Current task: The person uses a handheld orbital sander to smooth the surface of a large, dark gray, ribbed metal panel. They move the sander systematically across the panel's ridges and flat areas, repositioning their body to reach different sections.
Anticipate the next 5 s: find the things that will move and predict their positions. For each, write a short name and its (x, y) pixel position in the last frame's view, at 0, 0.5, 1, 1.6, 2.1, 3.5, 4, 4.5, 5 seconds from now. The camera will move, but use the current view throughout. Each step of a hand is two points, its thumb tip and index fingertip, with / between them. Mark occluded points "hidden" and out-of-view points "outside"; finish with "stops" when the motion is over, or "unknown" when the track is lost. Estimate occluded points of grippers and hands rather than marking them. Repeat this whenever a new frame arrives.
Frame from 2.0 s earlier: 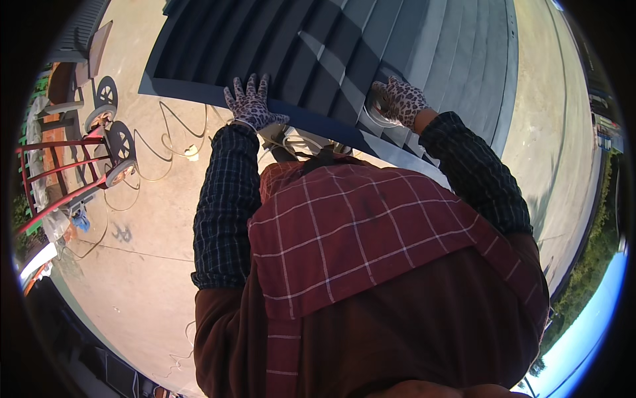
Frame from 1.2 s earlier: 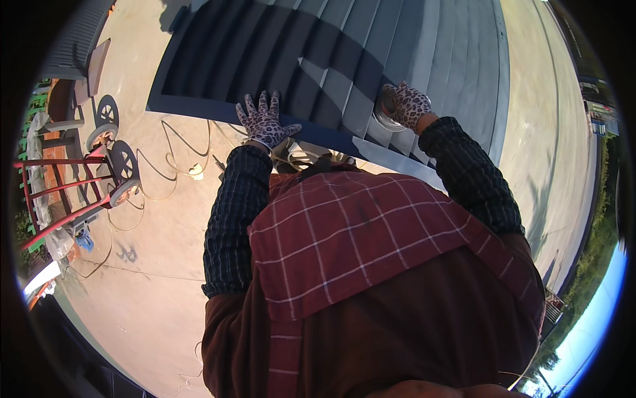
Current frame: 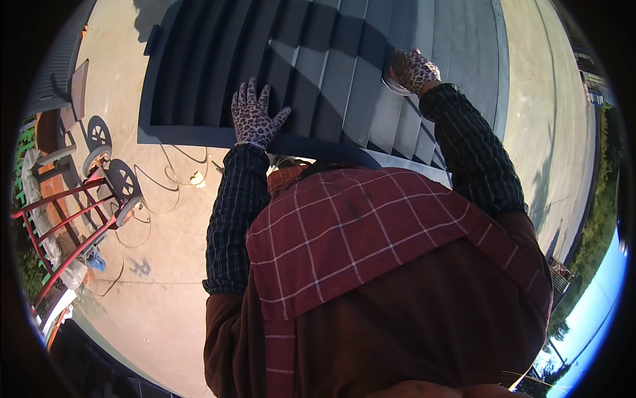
pneumatic orbital sander: (400, 74) (395, 94) (384, 122) (391, 82) (397, 54) (385, 128) (395, 83) (404, 42) (409, 23)
yellow air hose: hidden hidden hidden hidden (458, 182) hidden (461, 183) (466, 166) (465, 166)
left hand: (286, 110)/(265, 84) (284, 108)/(263, 83) (279, 114)/(258, 89) (276, 116)/(255, 92) (273, 119)/(252, 95) unknown
right hand: (394, 72)/(398, 56) (391, 96)/(391, 77) (387, 132)/(382, 105) (387, 84)/(389, 64) (392, 47)/(393, 32) (387, 136)/(383, 110) (396, 85)/(394, 64) (397, 33)/(399, 22) (403, 23)/(402, 12)

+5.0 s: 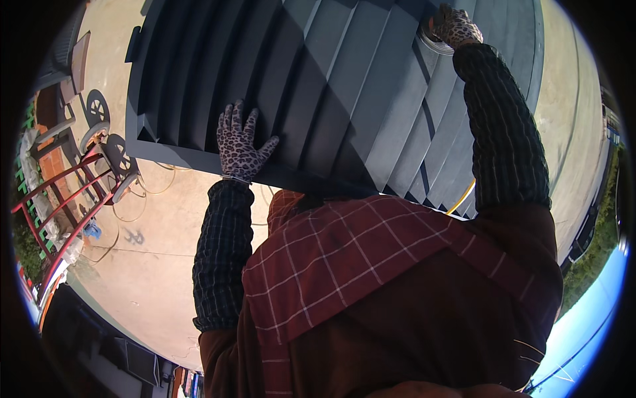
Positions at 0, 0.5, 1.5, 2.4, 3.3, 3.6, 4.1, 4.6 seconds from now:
pneumatic orbital sander: (438, 32) (428, 52) (395, 151) (440, 35) (404, 139) (416, 119) (439, 55) (438, 46)
yellow air hose: (462, 198) (455, 213) hidden (462, 214) hidden hidden hidden hidden
right hand: (431, 31)/(432, 17) (422, 47)/(427, 28) (399, 168)/(396, 135) (435, 30)/(443, 12) (405, 151)/(403, 122) (415, 129)/(417, 98) (434, 54)/(438, 33) (436, 45)/(437, 26)

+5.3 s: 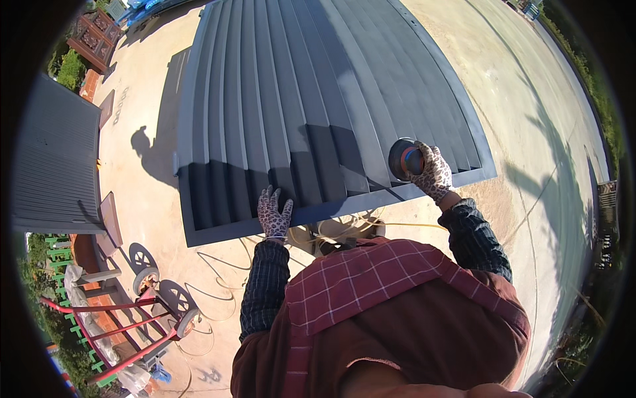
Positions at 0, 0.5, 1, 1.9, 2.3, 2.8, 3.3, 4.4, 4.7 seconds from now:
pneumatic orbital sander: (408, 160) (468, 170) (559, 252) (555, 237) (574, 182) (548, 82) (502, 32) (416, 42) (438, 41)
yellow air hose: (412, 225) (429, 240) (468, 248) (515, 234) (543, 201) (534, 128) (519, 76) (455, 35) (435, 26)
left hand: (289, 202)/(277, 190) (429, 241)/(428, 218) (396, 233)/(398, 223) (413, 235)/(406, 229) (443, 232)/(440, 227) (505, 125)/(500, 109) (476, 58)/(462, 48) (431, 44)/(412, 47) (462, 44)/(430, 47)
right hand: (409, 173)/(417, 143) (465, 178)/(485, 165) (564, 258)/(562, 247) (561, 240)/(558, 234) (579, 182)/(574, 176) (551, 89)/(551, 84) (503, 49)/(502, 24) (433, 55)/(426, 56) (444, 46)/(438, 51)

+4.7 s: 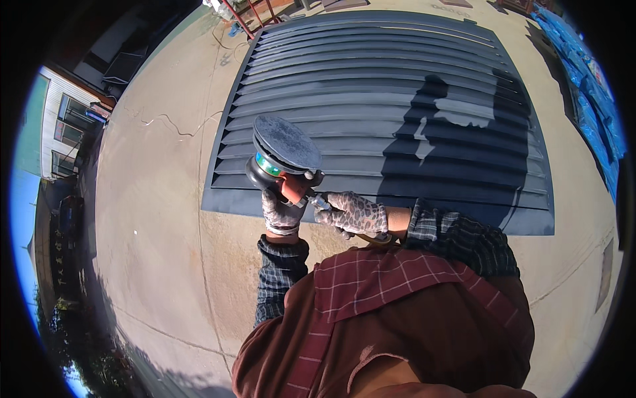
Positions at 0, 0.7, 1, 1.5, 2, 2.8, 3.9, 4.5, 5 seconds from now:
pneumatic orbital sander: (280, 164) (219, 204) (239, 174) (156, 65) (290, 51) (302, 94) (319, 97) (296, 99) (330, 93)
yellow air hose: (370, 240) (318, 235) (291, 233) (243, 227) hidden hidden hidden hidden hidden
left hand: (260, 191)/(285, 158) (212, 233)/(211, 197) (219, 205)/(208, 172) (151, 55)/(119, 61) (300, 40)/(277, 35) (310, 85)/(296, 80) (321, 93)/(317, 88) (301, 96)/(301, 93) (338, 87)/(324, 79)
right hand: (316, 218)/(322, 216) (290, 218)/(287, 203) (292, 222)/(288, 203) (400, 160)/(399, 140) (482, 167)/(501, 162) (509, 193)/(525, 186) (506, 186)/(523, 178) stops

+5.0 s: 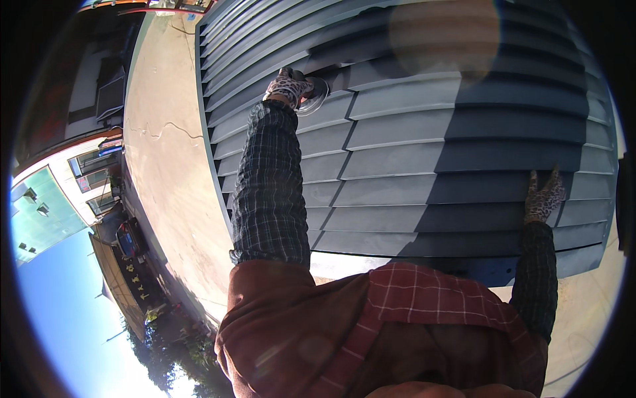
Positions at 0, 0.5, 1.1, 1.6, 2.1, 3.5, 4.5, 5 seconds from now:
pneumatic orbital sander: (306, 93) (342, 73) (286, 100) (300, 95) (312, 91) (327, 89) (396, 71) (369, 78)
yellow air hose: hidden hidden hidden hidden hidden (303, 285) (315, 278) (322, 274)
left hand: (311, 84)/(291, 75) (348, 71)/(321, 50) (288, 95)/(283, 90) (306, 90)/(283, 75) (318, 90)/(293, 68) (336, 86)/(311, 63) (406, 71)/(382, 45) (379, 77)/(352, 46)

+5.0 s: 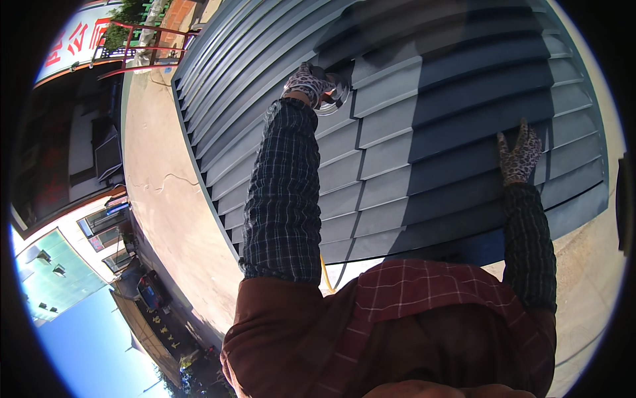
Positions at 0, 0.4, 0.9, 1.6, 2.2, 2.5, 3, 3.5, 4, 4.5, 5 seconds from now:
pneumatic orbital sander: (327, 91) (286, 116) (341, 84) (341, 88) (283, 121) (306, 105) (326, 92) (331, 92) (338, 88) (347, 85) (357, 80)
yellow air hose: (326, 274) (314, 268) (329, 281) (331, 267) (314, 266) (317, 267) (321, 264) (323, 263) (324, 262) (327, 259) (331, 256)
left hand: (334, 87)/(307, 67) (292, 112)/(267, 100) (349, 78)/(320, 59) (347, 85)/(319, 60) (286, 118)/(264, 106) (312, 102)/(286, 85) (331, 92)/(305, 72) (339, 87)/(309, 67) (346, 82)/(319, 65) (353, 82)/(330, 62) (365, 77)/(343, 55)

